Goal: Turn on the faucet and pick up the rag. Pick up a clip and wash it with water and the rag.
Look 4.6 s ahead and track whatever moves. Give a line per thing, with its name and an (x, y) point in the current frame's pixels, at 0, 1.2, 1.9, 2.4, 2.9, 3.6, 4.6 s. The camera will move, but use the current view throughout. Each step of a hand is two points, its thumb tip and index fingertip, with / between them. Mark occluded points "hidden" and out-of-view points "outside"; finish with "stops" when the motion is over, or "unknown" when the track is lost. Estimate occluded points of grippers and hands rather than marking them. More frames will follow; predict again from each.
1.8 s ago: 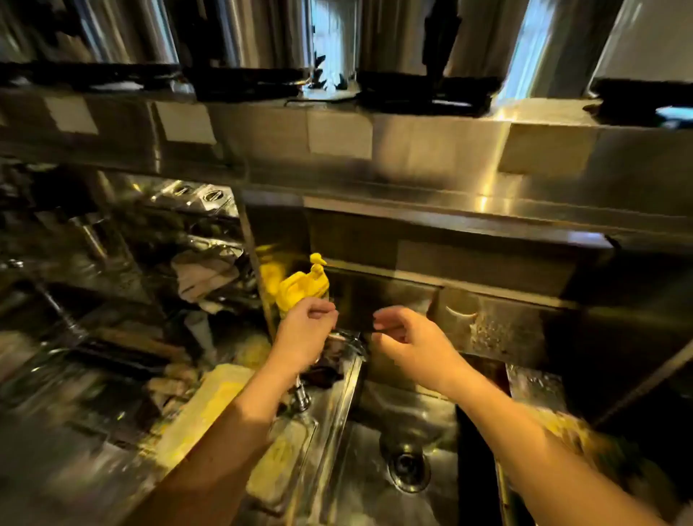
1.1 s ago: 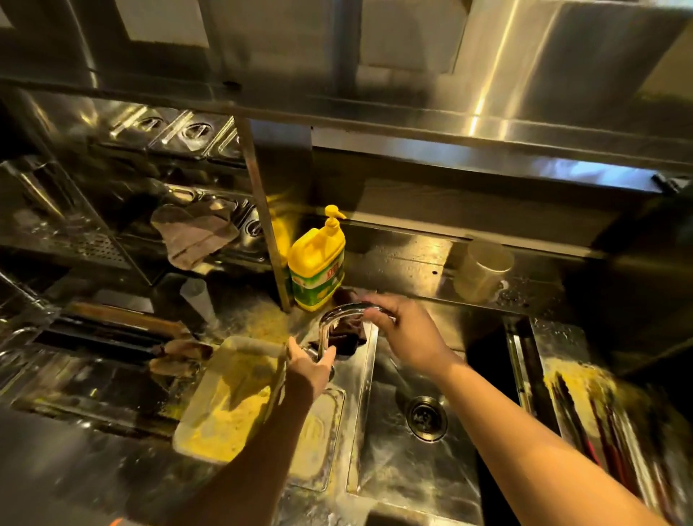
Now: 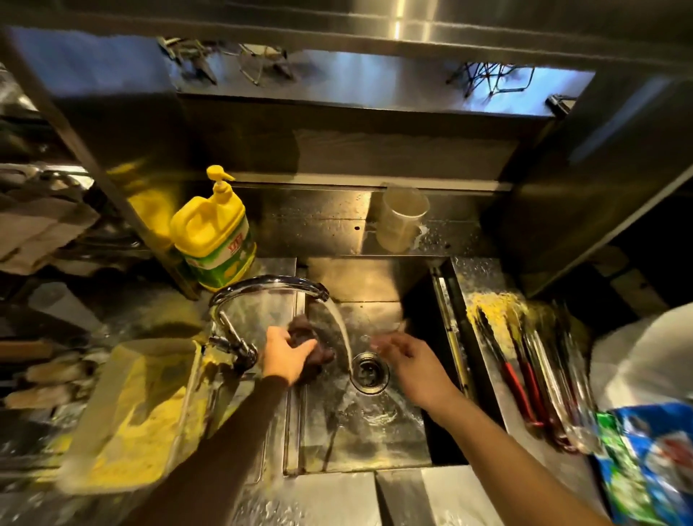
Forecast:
dark brown rag: (309, 345) (530, 388) (537, 379) (440, 387) (367, 378) (354, 344) (368, 349)
clear plastic tongs: (576, 396) (576, 396) (586, 378) (511, 358) (401, 366) (399, 367) (459, 371)
left hand: (312, 344)/(290, 337) (515, 372)/(525, 368) (525, 364)/(523, 359) (423, 372)/(433, 366) (341, 330)/(361, 336) (356, 317)/(346, 323) (337, 327)/(356, 326)
right hand: (381, 344)/(367, 344) (587, 395)/(601, 389) (598, 384)/(602, 369) (527, 367)/(518, 383) (408, 381)/(402, 393) (409, 384)/(405, 405) (444, 396)/(453, 371)

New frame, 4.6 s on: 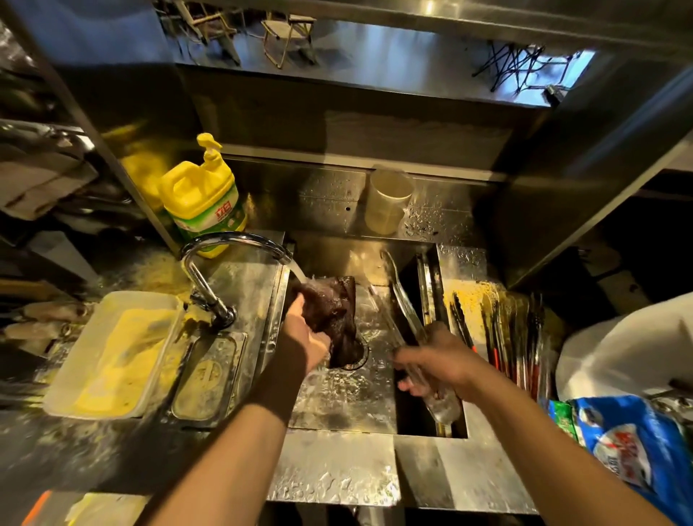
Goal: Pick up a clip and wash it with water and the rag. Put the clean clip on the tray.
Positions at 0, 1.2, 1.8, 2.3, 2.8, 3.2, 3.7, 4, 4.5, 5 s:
dark brown rag: (334, 317) (342, 318) (346, 325) (321, 340) (381, 337) (667, 475) outside outside outside outside
clear plastic tongs: (412, 342) (358, 328) (358, 325) (400, 304) (459, 326) outside hidden hidden hidden hidden
left hand: (307, 294)/(326, 295) (338, 294)/(337, 298) (339, 296)/(342, 301) (320, 316)/(318, 318) (388, 318)/(386, 311) (688, 460)/(683, 450) outside outside outside outside
right hand: (389, 359)/(406, 340) (365, 362)/(361, 358) (368, 358)/(364, 356) (404, 335)/(413, 287) (449, 356)/(453, 333) outside outside unknown

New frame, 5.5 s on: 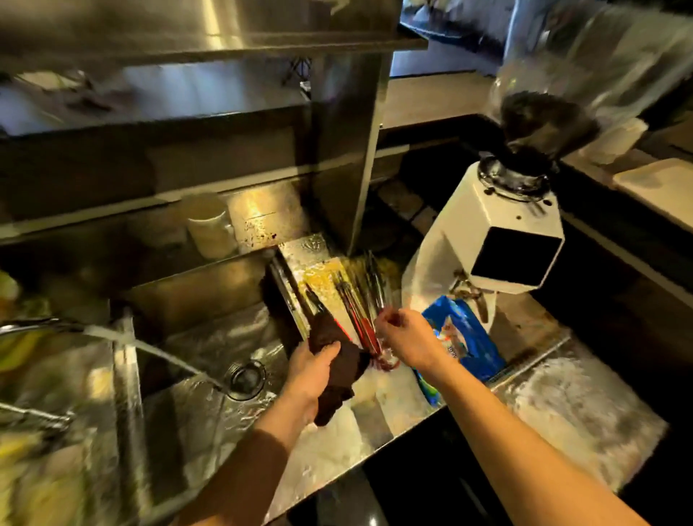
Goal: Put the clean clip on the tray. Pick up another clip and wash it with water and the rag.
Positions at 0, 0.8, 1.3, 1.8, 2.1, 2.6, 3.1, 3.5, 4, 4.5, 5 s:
dark brown rag: (338, 363) (352, 358) (261, 348) (188, 365) (180, 361) (191, 352) (173, 353) (185, 362) (177, 366) (192, 376) (231, 386)
clear plastic tongs: (381, 309) (395, 294) (322, 296) (186, 342) (188, 345) (203, 337) (223, 326) (201, 343) (197, 358) (227, 355) (283, 303)
left hand: (338, 344)/(341, 341) (347, 339)/(344, 340) (234, 325)/(254, 334) (169, 338)/(183, 352) (176, 337)/(179, 336) (169, 328)/(172, 334) (137, 336)/(154, 336) (160, 335)/(175, 338) (163, 339)/(163, 343) (171, 350)/(169, 368) (221, 360)/(219, 366)
right hand: (381, 325)/(384, 340) (387, 306)/(397, 308) (315, 305)/(321, 300) (191, 374)/(199, 377) (207, 373)/(210, 380) (212, 361)/(221, 370) (231, 358)/(234, 332) (224, 378)/(210, 364) (223, 386)/(215, 383) (262, 381)/(254, 372) (300, 341)/(300, 290)

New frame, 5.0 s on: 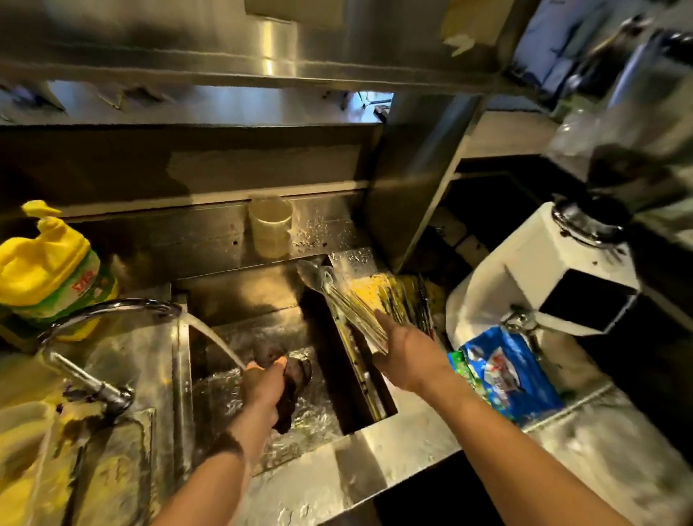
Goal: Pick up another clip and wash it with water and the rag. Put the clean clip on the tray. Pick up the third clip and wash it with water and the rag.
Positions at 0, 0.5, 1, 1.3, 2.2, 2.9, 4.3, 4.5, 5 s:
dark brown rag: (288, 385) (500, 388) outside outside outside (433, 397) (308, 369) (261, 377) (242, 348)
clear plastic tongs: (360, 314) (568, 366) outside outside outside hidden hidden hidden hidden
black-handled metal tongs: hidden hidden hidden hidden hidden (456, 349) (383, 309) (319, 321) (263, 340)
left hand: (283, 359)/(278, 364) (500, 362)/(502, 366) outside outside outside (434, 369)/(437, 370) (292, 349)/(297, 353) (235, 347)/(251, 351) (236, 328)/(245, 325)
right hand: (373, 353)/(376, 304) (586, 440)/(596, 372) outside outside outside (491, 376)/(493, 384) (379, 320)/(383, 331) (322, 332)/(325, 339) (274, 372)/(276, 377)

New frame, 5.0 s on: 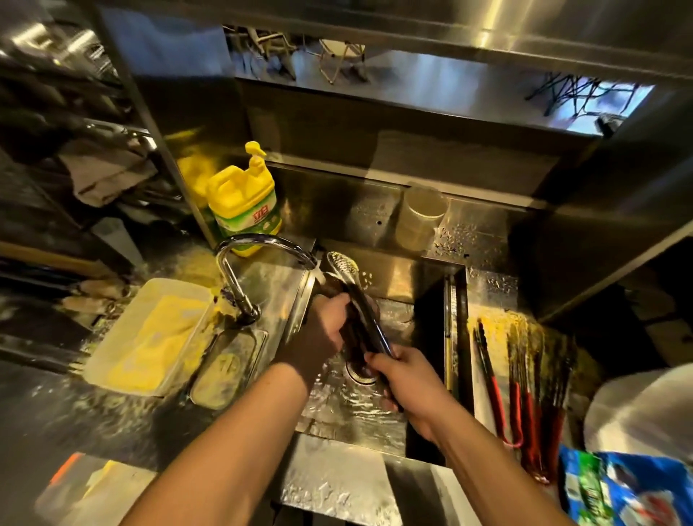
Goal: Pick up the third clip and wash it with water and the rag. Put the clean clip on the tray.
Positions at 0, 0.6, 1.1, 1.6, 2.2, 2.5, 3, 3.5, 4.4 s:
dark brown rag: (346, 320) (356, 326) (331, 322) (352, 335) (357, 325) (357, 322) (326, 330) (371, 359) outside
black-handled metal tongs: (368, 323) (365, 331) (408, 330) (389, 320) (373, 326) (376, 323) (429, 324) (434, 335) outside
left hand: (348, 299)/(357, 301) (345, 315)/(350, 315) (325, 301)/(316, 309) (340, 301)/(352, 304) (351, 315)/(361, 313) (351, 309)/(353, 305) (325, 311)/(315, 317) (375, 338)/(375, 328) outside
right hand: (365, 357)/(365, 363) (363, 358)/(361, 364) (414, 346)/(409, 363) (391, 361)/(385, 345) (376, 363)/(369, 361) (382, 365)/(375, 355) (441, 356)/(432, 334) (437, 367)/(441, 363) outside

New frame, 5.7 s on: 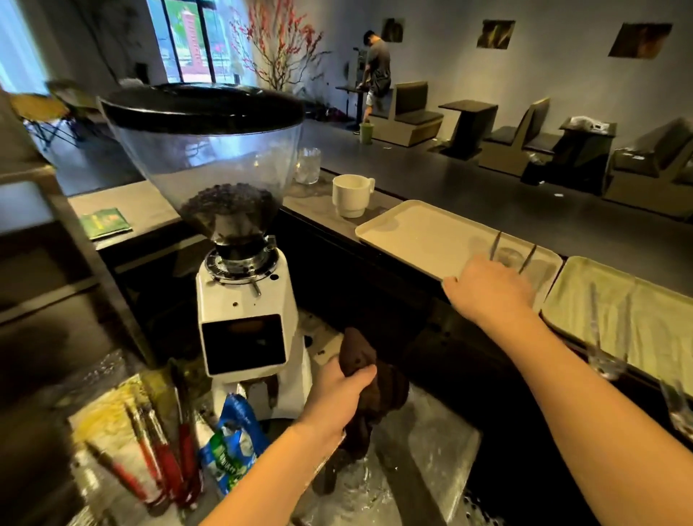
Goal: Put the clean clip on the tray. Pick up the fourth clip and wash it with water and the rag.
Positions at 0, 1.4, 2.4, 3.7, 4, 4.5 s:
dark brown rag: (374, 390) outside outside outside outside outside
red-handled metal tongs: (186, 439) (179, 429) outside outside outside outside
left hand: (374, 365)/(373, 360) (69, 517)/(76, 518) outside outside outside outside
right hand: (450, 275)/(472, 275) (143, 458)/(165, 443) outside outside outside outside

